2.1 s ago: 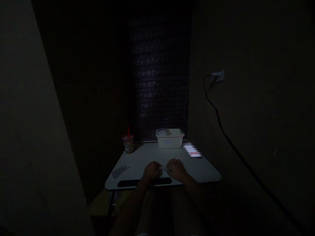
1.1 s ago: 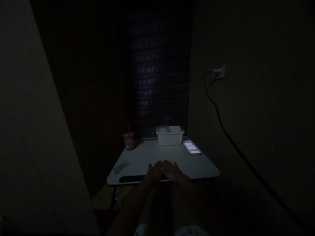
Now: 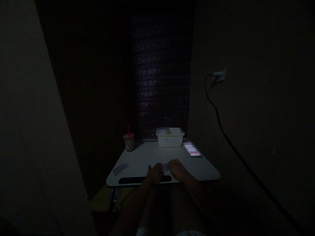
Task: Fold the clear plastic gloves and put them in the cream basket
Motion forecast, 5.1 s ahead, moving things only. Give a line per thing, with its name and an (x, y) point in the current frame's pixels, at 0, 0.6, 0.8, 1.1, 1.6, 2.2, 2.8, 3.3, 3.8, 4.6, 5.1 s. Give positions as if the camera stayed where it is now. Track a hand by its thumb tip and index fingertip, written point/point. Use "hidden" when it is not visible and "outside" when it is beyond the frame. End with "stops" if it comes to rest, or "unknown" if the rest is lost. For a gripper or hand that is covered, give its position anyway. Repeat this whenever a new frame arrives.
left hand: (163, 172)/(162, 166) (162, 163)/(161, 161) (162, 161)/(161, 159) (162, 167)/(162, 160) (164, 172)/(164, 166) stops
right hand: (171, 170)/(168, 171) (169, 159)/(165, 156) (169, 158)/(166, 153) (169, 164)/(166, 158) (162, 170)/(163, 165) unknown

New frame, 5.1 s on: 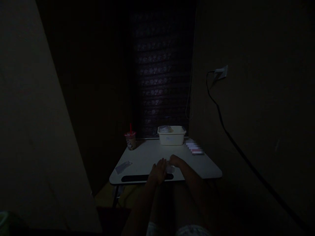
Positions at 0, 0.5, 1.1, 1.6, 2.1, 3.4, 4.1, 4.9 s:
clear plastic glove: (169, 168) (165, 162) (167, 159) (167, 152) (167, 149) (168, 149) stops
right hand: (167, 160)/(167, 158) (171, 160)/(167, 155) (167, 153)/(167, 155) (168, 146)/(168, 147) (168, 144)/(168, 146) (169, 144)/(169, 148) stops

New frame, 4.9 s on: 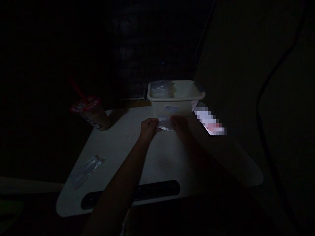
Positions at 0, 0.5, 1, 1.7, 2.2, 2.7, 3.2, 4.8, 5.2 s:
clear plastic glove: (166, 123) (166, 126) (166, 128) (164, 116) (161, 76) (160, 86) stops
clear plastic glove: (87, 171) (87, 171) (87, 171) (87, 171) (87, 171) (87, 171) (87, 171) (166, 142) (163, 144)
left hand: (159, 121)/(159, 122) (160, 123)/(159, 124) (161, 122)/(161, 122) (152, 119)/(153, 118) (152, 124)/(150, 122) (152, 124)/(150, 121) (149, 123)/(150, 121) (154, 135)/(150, 136) (151, 136)/(150, 139)
right hand: (170, 118)/(169, 122) (168, 118)/(168, 121) (168, 119)/(168, 123) (171, 114)/(172, 110) (165, 71)/(166, 68) (162, 73)/(164, 75) (166, 91)/(161, 90) (163, 134)/(169, 140) (165, 136)/(163, 129)

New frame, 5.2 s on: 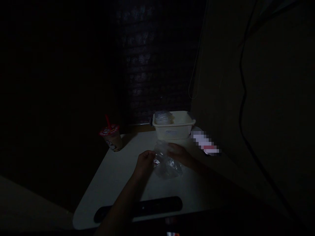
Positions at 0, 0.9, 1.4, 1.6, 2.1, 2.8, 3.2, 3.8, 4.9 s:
clear plastic glove: (166, 162) (161, 165) (169, 166) (163, 163) (165, 169) (165, 167) (163, 165) (164, 165) (161, 172)
left hand: (156, 153)/(155, 156) (152, 161)/(152, 158) (154, 157)/(157, 154) (175, 182)/(179, 171) (151, 173)/(147, 162) (168, 189)/(160, 169) (176, 186)/(167, 168) (174, 197)/(170, 174) (183, 232)/(180, 194)
right hand: (167, 154)/(166, 148) (173, 151)/(175, 155) (183, 162)/(182, 160) (183, 168)/(178, 165) (183, 187)/(179, 179) (194, 177)/(190, 165) (175, 187)/(168, 172) (180, 181)/(173, 167) (174, 163)/(167, 154)

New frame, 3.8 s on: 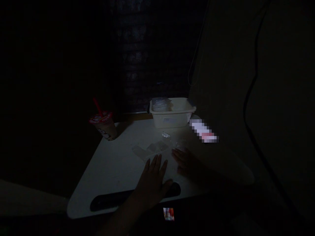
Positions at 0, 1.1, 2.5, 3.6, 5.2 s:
clear plastic glove: (162, 154) (159, 160) (159, 161) (158, 159) (165, 157)
left hand: (172, 184)/(169, 162) (182, 216)/(179, 181) (180, 221)/(179, 182) (148, 152)/(145, 142) (197, 192)/(196, 181)
right hand: (178, 169)/(171, 155) (172, 151)/(165, 142) (161, 157)/(155, 149) (173, 172)/(166, 158) (188, 144)/(189, 146)

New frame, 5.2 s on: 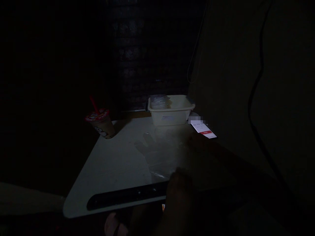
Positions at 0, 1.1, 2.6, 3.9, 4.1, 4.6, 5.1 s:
clear plastic glove: (163, 155) (161, 157) (162, 162) (162, 166) (163, 166) (163, 167) (163, 161)
left hand: (196, 189)/(195, 178) (184, 180)/(187, 167) (171, 156)/(173, 146) unknown
right hand: (187, 142)/(188, 144) (168, 139)/(167, 138) (184, 176)/(172, 159) (193, 199)/(178, 180) (196, 197)/(180, 179) (192, 197)/(178, 182) (192, 185)/(180, 180)

